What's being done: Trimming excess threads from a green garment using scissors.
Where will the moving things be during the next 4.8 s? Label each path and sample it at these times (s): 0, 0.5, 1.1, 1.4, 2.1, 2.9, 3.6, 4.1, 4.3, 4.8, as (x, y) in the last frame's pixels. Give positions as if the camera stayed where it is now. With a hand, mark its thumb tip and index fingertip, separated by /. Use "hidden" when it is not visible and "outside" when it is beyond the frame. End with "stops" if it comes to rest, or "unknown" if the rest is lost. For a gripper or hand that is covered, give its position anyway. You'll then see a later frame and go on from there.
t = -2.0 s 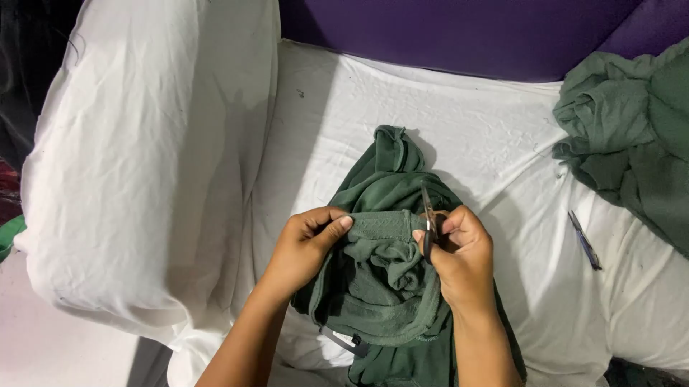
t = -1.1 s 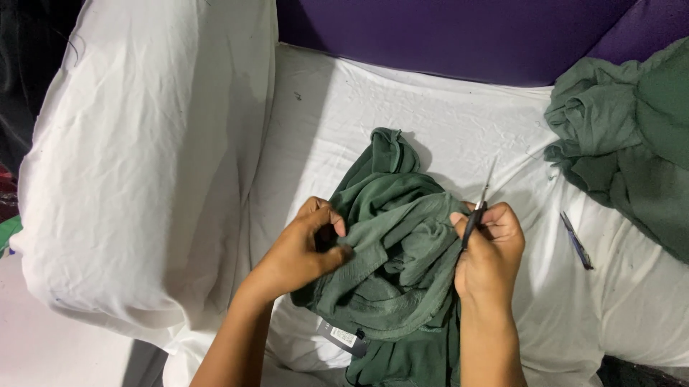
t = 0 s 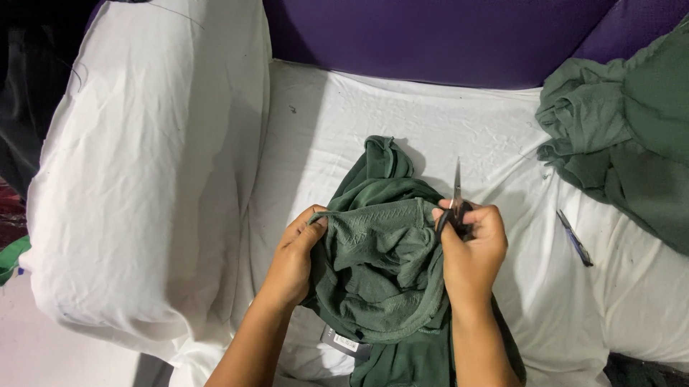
dark green garment with tag: (394, 271) (393, 272) (393, 276) (391, 275) (391, 280) (395, 275) (387, 277) (384, 278) (375, 254) (381, 271)
black-handled scissors: (455, 202) (416, 227) (420, 217) (460, 203) (405, 244) (453, 220) (401, 245) (405, 260) (373, 263) (422, 243)
left hand: (327, 222)/(339, 229) (328, 222)/(338, 231) (323, 213)/(329, 219) (308, 220)/(304, 214) (323, 223)/(324, 222) (354, 256)/(357, 229) (350, 252)/(350, 221) (305, 205)/(296, 205) (285, 201)/(278, 195) (339, 236)/(345, 237)
right hand: (433, 210)/(456, 222) (392, 234)/(422, 241) (404, 226)/(433, 226) (441, 208)/(469, 220) (378, 253)/(390, 249) (417, 233)/(438, 234) (388, 253)/(414, 254) (376, 262)/(400, 259) (361, 278)/(386, 274) (389, 255)/(408, 253)

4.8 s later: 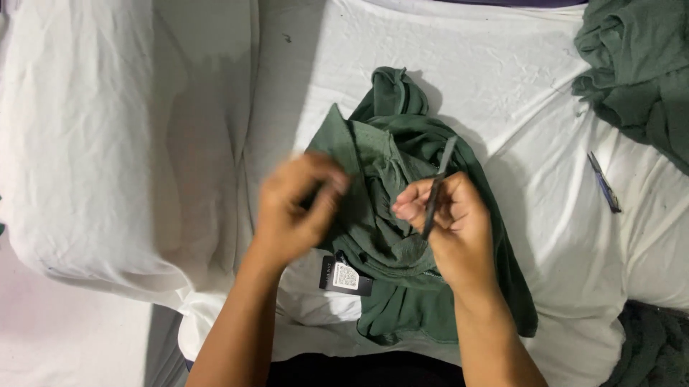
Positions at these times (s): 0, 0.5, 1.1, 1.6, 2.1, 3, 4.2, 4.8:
dark green garment with tag: (390, 220) (415, 223) (421, 223) (407, 226) (416, 214) (410, 226) (413, 227) (418, 229)
black-handled scissors: (437, 188) (473, 189) (480, 192) (444, 204) (406, 217) (459, 192) (524, 161) (505, 130)
left hand: (343, 181)/(349, 182) (368, 198)/(362, 198) (379, 214)/(375, 217) (357, 198)/(346, 177) (368, 209)/(374, 190) (346, 184)/(351, 162) (308, 178)/(309, 186) (311, 178)/(306, 186)
right hand: (399, 202)/(421, 200) (443, 199)/(470, 198) (447, 195)/(477, 202) (413, 220)/(435, 218) (395, 218)/(433, 233) (434, 188)/(464, 195) (493, 165)/(516, 179) (481, 146)/(507, 155)

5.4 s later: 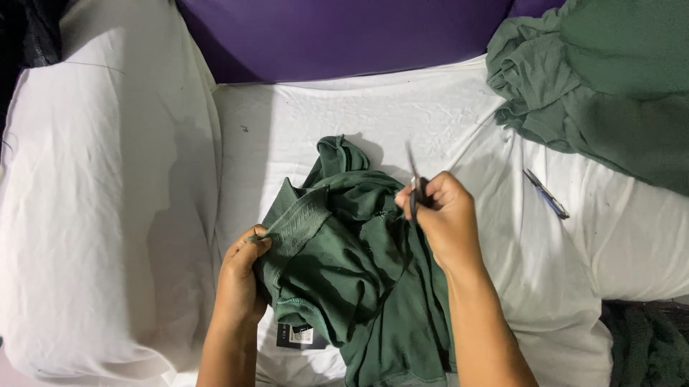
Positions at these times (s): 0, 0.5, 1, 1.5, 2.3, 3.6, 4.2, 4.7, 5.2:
dark green garment with tag: (371, 269) (371, 270) (370, 273) (371, 280) (367, 280) (371, 275) (372, 278) (363, 273) (356, 275)
black-handled scissors: (416, 185) (429, 191) outside (401, 282) (351, 245) outside (401, 225) (402, 302) (403, 312)
left hand: (267, 243)/(264, 251) (267, 242)/(263, 250) (257, 241)/(254, 251) (256, 246)/(254, 252) (253, 244)/(259, 244) (248, 244)/(244, 252) (257, 246)/(265, 243) (248, 248)/(264, 238) (249, 255)/(267, 234)
right hand: (400, 201)/(422, 201) (409, 206)/(432, 206) outside (393, 295)/(420, 289) (362, 242)/(372, 247) outside/(407, 385) (377, 231)/(390, 233) (384, 307)/(417, 307) (397, 320)/(401, 309)

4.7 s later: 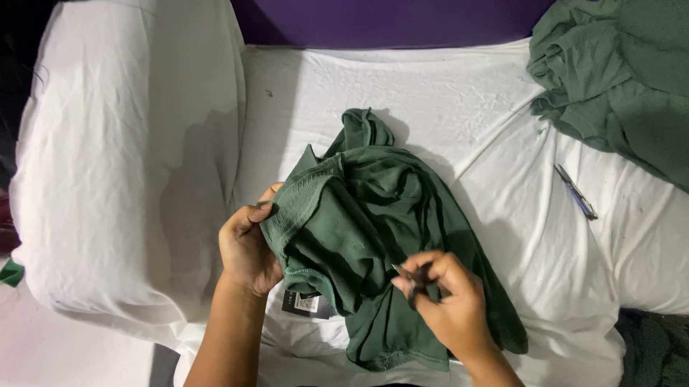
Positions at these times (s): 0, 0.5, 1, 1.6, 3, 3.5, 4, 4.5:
dark green garment with tag: (379, 247) (372, 248) (358, 252) (357, 249) (372, 248) (379, 249) (374, 250) (367, 251)
black-handled scissors: (416, 281) (419, 288) (365, 214) (383, 245) (396, 249) (411, 186) (342, 221) (369, 228)
left hand: (267, 209)/(283, 201) (268, 216)/(287, 197) (289, 237)/(310, 195) (287, 234)/(308, 181) (287, 217)/(304, 204) (280, 219)/(287, 207) (289, 233)/(303, 204) (286, 232)/(293, 202)
right hand: (397, 284)/(431, 287) (412, 294)/(416, 286) (357, 221)/(380, 222) (368, 236)/(395, 248) (381, 247)/(397, 249) (396, 195)/(420, 200) (336, 225)/(359, 229) (351, 232)/(372, 235)

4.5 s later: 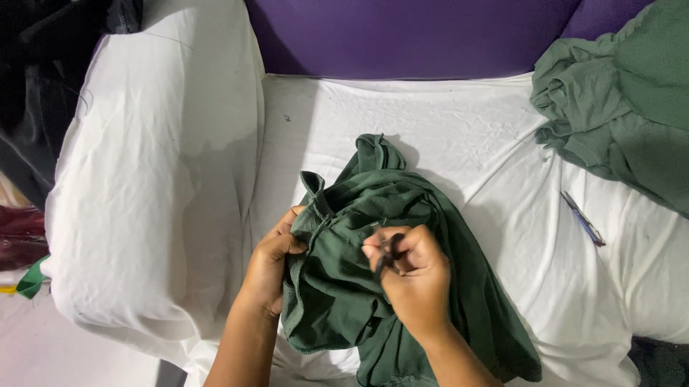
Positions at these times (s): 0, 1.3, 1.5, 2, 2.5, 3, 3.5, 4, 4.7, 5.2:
black-handled scissors: (385, 248) (385, 208) (395, 213) (399, 213) (412, 215) (385, 230) (426, 261) (404, 290) (406, 226) (423, 335)
left hand: (303, 251)/(311, 222) (329, 242)/(329, 209) (327, 243)/(329, 212) (319, 250)/(322, 204) (318, 251)/(320, 203) (315, 263)/(317, 200) (309, 256)/(309, 192) (316, 221)/(316, 221) (314, 234)/(319, 210) (311, 229)/(323, 210)
right hand: (367, 251)/(388, 255) (369, 221)/(389, 225) (376, 220)/(393, 226) (378, 222)/(397, 226) (391, 223)/(408, 222) (382, 244)/(401, 249) (401, 274)/(429, 267) (393, 296)/(427, 297) (389, 233)/(419, 236) (399, 352)/(424, 336)

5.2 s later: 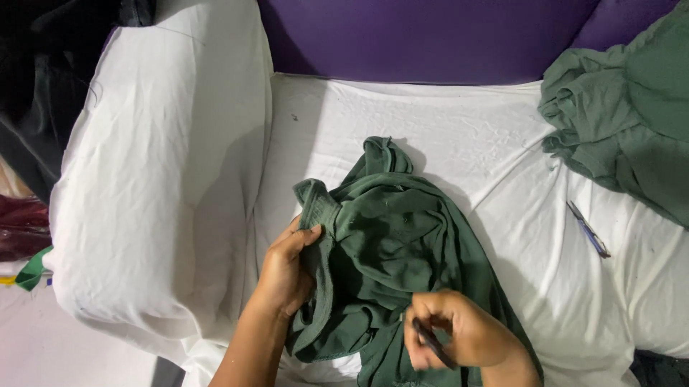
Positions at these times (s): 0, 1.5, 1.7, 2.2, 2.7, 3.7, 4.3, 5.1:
dark green garment with tag: (392, 271) (378, 277) (376, 277) (375, 277) (379, 277) (374, 275) stops
black-handled scissors: (431, 342) (375, 249) (347, 249) (382, 240) (357, 249) (376, 249) (371, 249) (377, 254)
left hand: (318, 230)/(331, 211) (337, 252)/(344, 214) (339, 252)/(320, 182) (344, 240)/(346, 239) (339, 246)/(356, 232) (332, 233)/(339, 229) (336, 236)/(344, 234) (334, 236)/(332, 238)
right hand: (406, 358)/(432, 342) (369, 255)/(400, 254) (361, 255)/(371, 253) (361, 239)/(377, 238) (362, 252)/(374, 250) (377, 277)/(409, 259) (371, 270)/(406, 258) (378, 275)/(410, 260)

